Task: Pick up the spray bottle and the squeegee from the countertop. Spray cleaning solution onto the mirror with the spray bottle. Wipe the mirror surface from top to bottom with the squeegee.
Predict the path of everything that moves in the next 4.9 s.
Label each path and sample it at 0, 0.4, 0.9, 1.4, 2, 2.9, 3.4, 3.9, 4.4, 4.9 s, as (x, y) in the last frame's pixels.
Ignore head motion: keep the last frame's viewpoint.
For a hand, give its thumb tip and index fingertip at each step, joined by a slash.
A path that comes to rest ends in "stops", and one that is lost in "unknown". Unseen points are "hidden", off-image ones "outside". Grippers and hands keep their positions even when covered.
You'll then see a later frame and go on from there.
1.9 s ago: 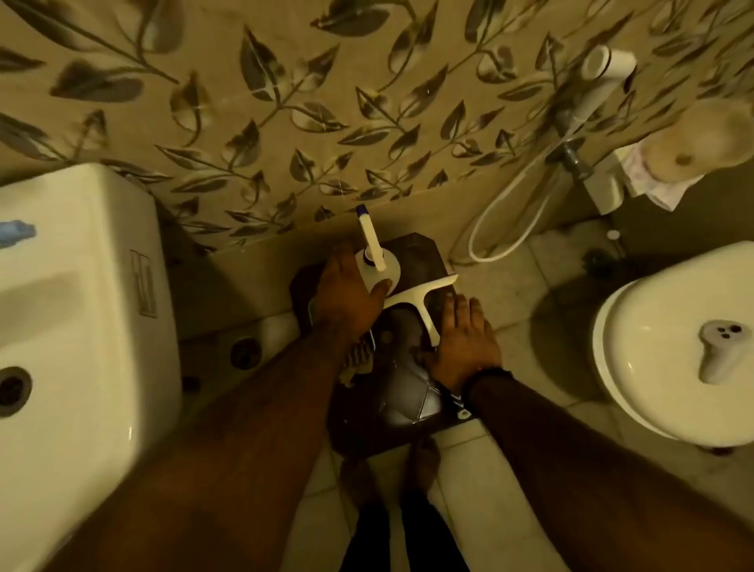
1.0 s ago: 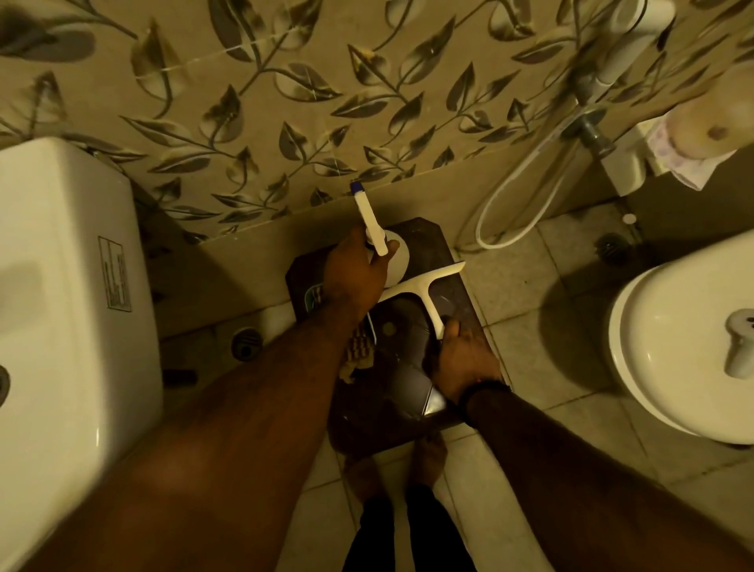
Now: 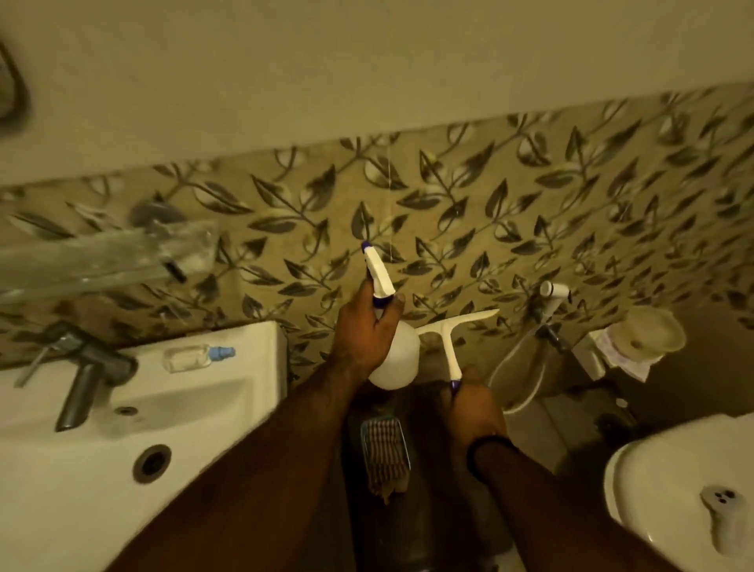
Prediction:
white spray bottle with blue nozzle: (392, 342) (354, 332) (238, 245) (4, 212) outside hidden hidden hidden hidden hidden
white and blue squeegee: (448, 340) (441, 256) (354, 61) outside outside outside outside outside outside outside
left hand: (397, 295)/(388, 288) (359, 267)/(362, 267) (242, 86)/(214, 104) outside outside unknown
right hand: (445, 385)/(454, 381) (427, 317)/(447, 314) (338, 161)/(368, 159) (140, 58)/(186, 44) outside outside outside outside outside outside

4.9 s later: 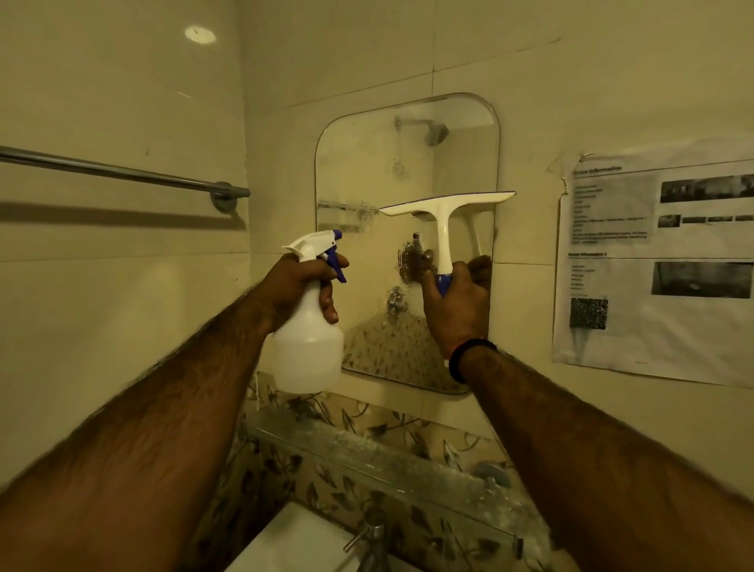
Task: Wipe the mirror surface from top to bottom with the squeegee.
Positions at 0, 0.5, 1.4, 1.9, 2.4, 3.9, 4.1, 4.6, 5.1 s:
white spray bottle with blue nozzle: (309, 333) (295, 385) (274, 393) (292, 344) (307, 347) (313, 380) (316, 390) (313, 408) (316, 414)
white and blue squeegee: (443, 228) (446, 240) (419, 251) (401, 211) (395, 145) (408, 264) (410, 289) (409, 330) (407, 357)
left hand: (335, 276)/(347, 269) (321, 329)/(330, 323) (298, 337)/(307, 330) (312, 287)/(324, 278) (324, 293)/(333, 283) (331, 326)/(339, 316) (335, 337)/(343, 325) (332, 351)/(341, 339) (337, 356)/(345, 344)
right hand: (426, 270)/(442, 272) (427, 282)/(445, 286) (404, 292)/(421, 292) (381, 245)/(401, 254) (388, 174)/(396, 185) (398, 301)/(403, 300) (398, 327)/(399, 333) (395, 365)/(395, 376) (393, 389)/(392, 403)

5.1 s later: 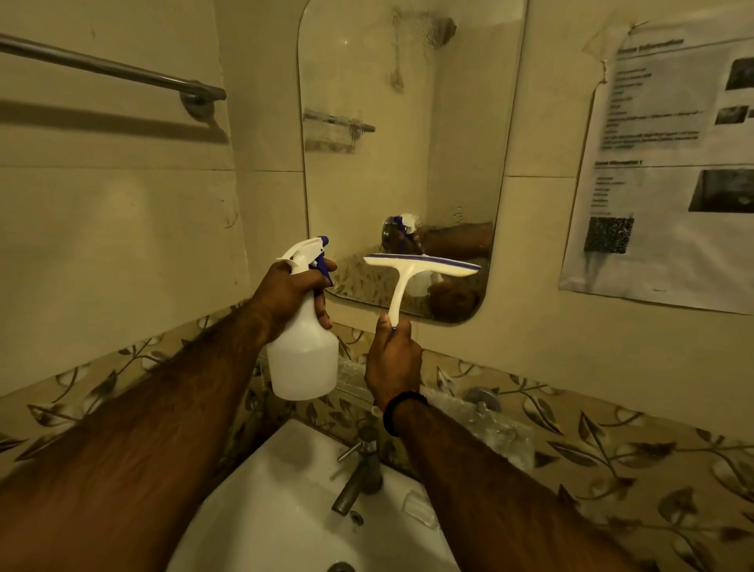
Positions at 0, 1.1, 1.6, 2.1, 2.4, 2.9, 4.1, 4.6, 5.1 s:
white spray bottle with blue nozzle: (304, 339) (297, 349) (291, 354) (282, 330) (279, 321) (267, 310) (265, 332) (266, 343) (265, 352)
white and blue squeegee: (402, 283) (398, 321) (395, 335) (373, 187) (362, 58) (359, 13) (356, 215) (356, 270) (355, 301)
left hand: (324, 280)/(334, 269) (318, 292)/(328, 280) (312, 296)/(324, 284) (302, 267)/(312, 256) (298, 258)/(308, 248) (284, 248)/(293, 236) (285, 272)/(296, 260) (288, 281)/(298, 270) (287, 293)/(298, 280)
right hand: (385, 316)/(385, 330) (383, 349)/(381, 360) (379, 362)/(379, 370) (360, 225)/(360, 240) (349, 96)/(350, 120) (343, 51)/(349, 75) (341, 247)/(340, 261) (340, 300)/(342, 311) (341, 327)/(344, 335)

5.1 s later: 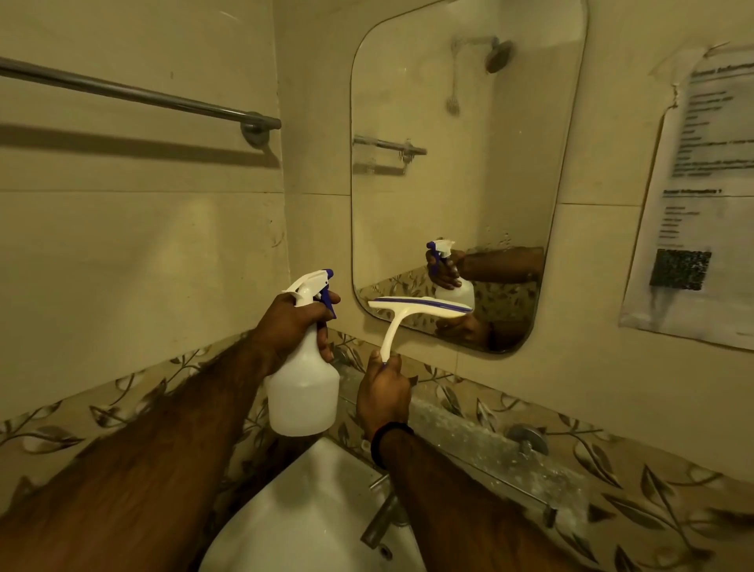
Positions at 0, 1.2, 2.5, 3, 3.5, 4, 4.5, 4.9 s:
white spray bottle with blue nozzle: (304, 373) (286, 362) (289, 328) (294, 344) (292, 358) (297, 376) (299, 381) (299, 383)
white and blue squeegee: (394, 324) (368, 188) (363, 106) (363, 188) (359, 269) (363, 310) (365, 331) (366, 346)
left hand: (328, 315)/(339, 302) (309, 301)/(319, 288) (310, 273)/(320, 261) (315, 285)/(324, 274) (313, 297)/(322, 286) (315, 312)/(325, 301) (319, 317)/(328, 305) (318, 318)/(328, 306)
right hand: (379, 351)/(381, 359) (358, 226)/(362, 241) (350, 139)/(357, 154) (351, 219)/(357, 235) (349, 294)/(352, 306) (351, 338)/(354, 346) (353, 357)/(354, 365) (354, 372)/(357, 375)

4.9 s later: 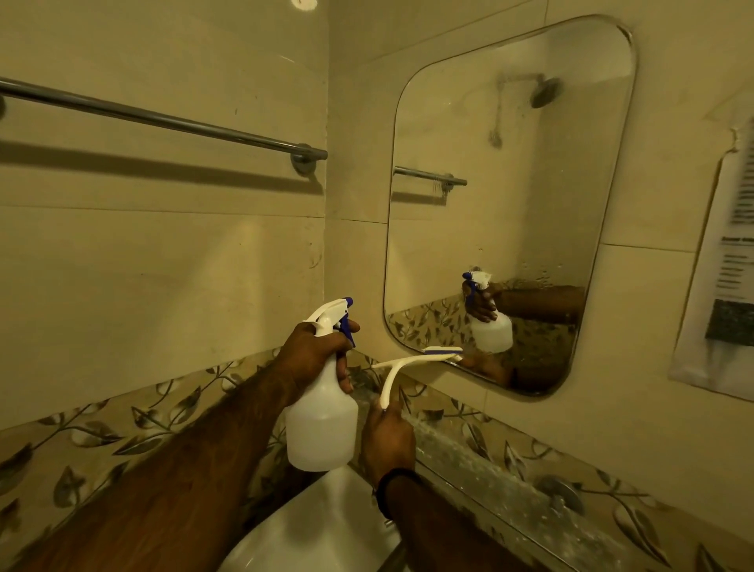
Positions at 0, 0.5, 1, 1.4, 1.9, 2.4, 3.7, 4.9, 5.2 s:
white spray bottle with blue nozzle: (323, 406) (344, 371) (388, 344) (386, 343) (387, 354) (382, 365) (377, 395) (370, 412) (371, 410)
white and blue squeegee: (392, 374) (452, 207) (502, 104) (511, 85) (500, 172) (485, 253) (471, 356) (466, 398) (466, 400)
left hand: (347, 343)/(357, 331) (367, 311)/(378, 299) (415, 282)/(426, 270) (412, 285)/(424, 272) (415, 295)/(426, 282) (410, 305)/(421, 292) (408, 333)/(419, 319) (400, 349)/(414, 335) (402, 346)/(415, 333)
right hand: (378, 399)/(381, 402) (439, 239)/(442, 254) (485, 138)/(487, 156) (494, 119)/(496, 137) (481, 210)/(483, 224) (464, 291)/(463, 302) (450, 388)/(446, 402) (449, 428)/(446, 436) (449, 432)/(446, 441)

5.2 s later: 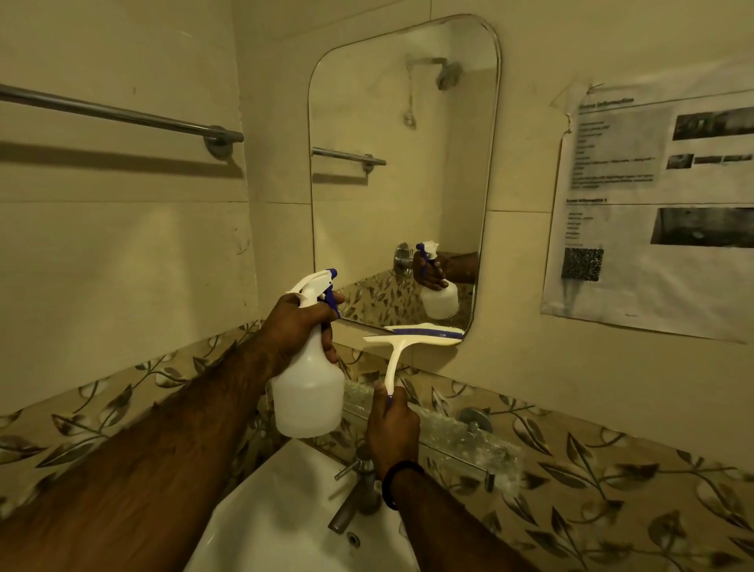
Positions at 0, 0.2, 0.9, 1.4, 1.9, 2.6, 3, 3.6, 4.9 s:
white spray bottle with blue nozzle: (309, 373) (308, 374) (308, 359) (319, 347) (323, 358) (329, 375) (332, 380) (336, 389) (334, 392)
white and blue squeegee: (395, 355) (401, 337) (422, 106) (427, 102) (432, 163) (426, 272) (423, 312) (422, 345) (424, 366)
left hand: (332, 313)/(343, 301) (331, 315)/(343, 302) (332, 300)/(342, 286) (342, 290)/(352, 279) (347, 300)/(356, 289) (354, 317)/(364, 304) (358, 319)/(365, 308) (362, 330)/(371, 318) (358, 332)/(368, 320)
right hand: (381, 384)/(381, 393) (386, 370)/(385, 380) (408, 140)/(412, 157) (413, 133)/(418, 149) (419, 197)/(420, 210) (412, 306)/(410, 317) (410, 343)/(409, 355) (412, 376)/(408, 389) (410, 398)/(409, 401)

